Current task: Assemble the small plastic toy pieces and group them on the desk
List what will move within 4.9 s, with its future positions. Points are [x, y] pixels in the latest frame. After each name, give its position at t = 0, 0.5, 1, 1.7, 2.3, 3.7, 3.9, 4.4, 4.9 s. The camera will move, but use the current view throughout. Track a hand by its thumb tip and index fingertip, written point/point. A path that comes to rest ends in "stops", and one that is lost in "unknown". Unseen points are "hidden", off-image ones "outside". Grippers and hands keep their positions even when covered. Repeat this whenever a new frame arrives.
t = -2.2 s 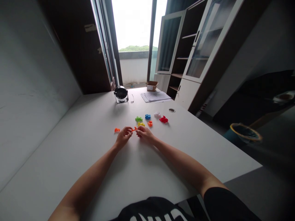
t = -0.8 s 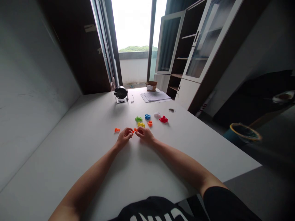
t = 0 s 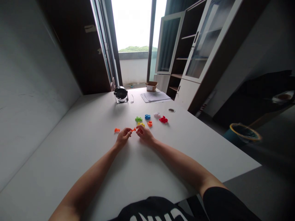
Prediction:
right hand: [137, 132]/[136, 129] [135, 133]/[135, 133] [136, 130]/[137, 135] [135, 133]/[134, 130] [136, 132]/[139, 135] [135, 133]/[136, 133] [135, 133]/[136, 134] [136, 134]/[134, 129] [135, 135]/[135, 130]

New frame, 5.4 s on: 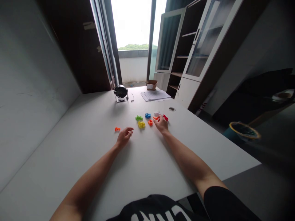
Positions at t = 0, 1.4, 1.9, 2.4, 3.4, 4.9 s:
orange plastic toy piece: [156, 118] [153, 121] [154, 121] [154, 121] stops
right hand: [154, 120]/[157, 118] [153, 123]/[154, 121] [153, 124]/[155, 121] [153, 123]/[155, 121] [151, 123]/[153, 120] [149, 124]/[148, 122]

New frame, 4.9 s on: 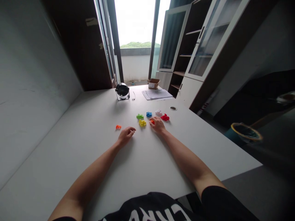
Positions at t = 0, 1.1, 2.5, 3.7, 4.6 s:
orange plastic toy piece: [118, 127] [118, 127] [120, 127] [132, 131] [133, 132]
left hand: [134, 132]/[136, 131] [133, 132]/[136, 131] [121, 128]/[122, 125] [131, 132]/[133, 127] [130, 132]/[132, 131]
right hand: [151, 122]/[150, 121] [154, 122]/[152, 120] [153, 120]/[152, 118] [137, 138]/[134, 135] [137, 137]/[134, 134]

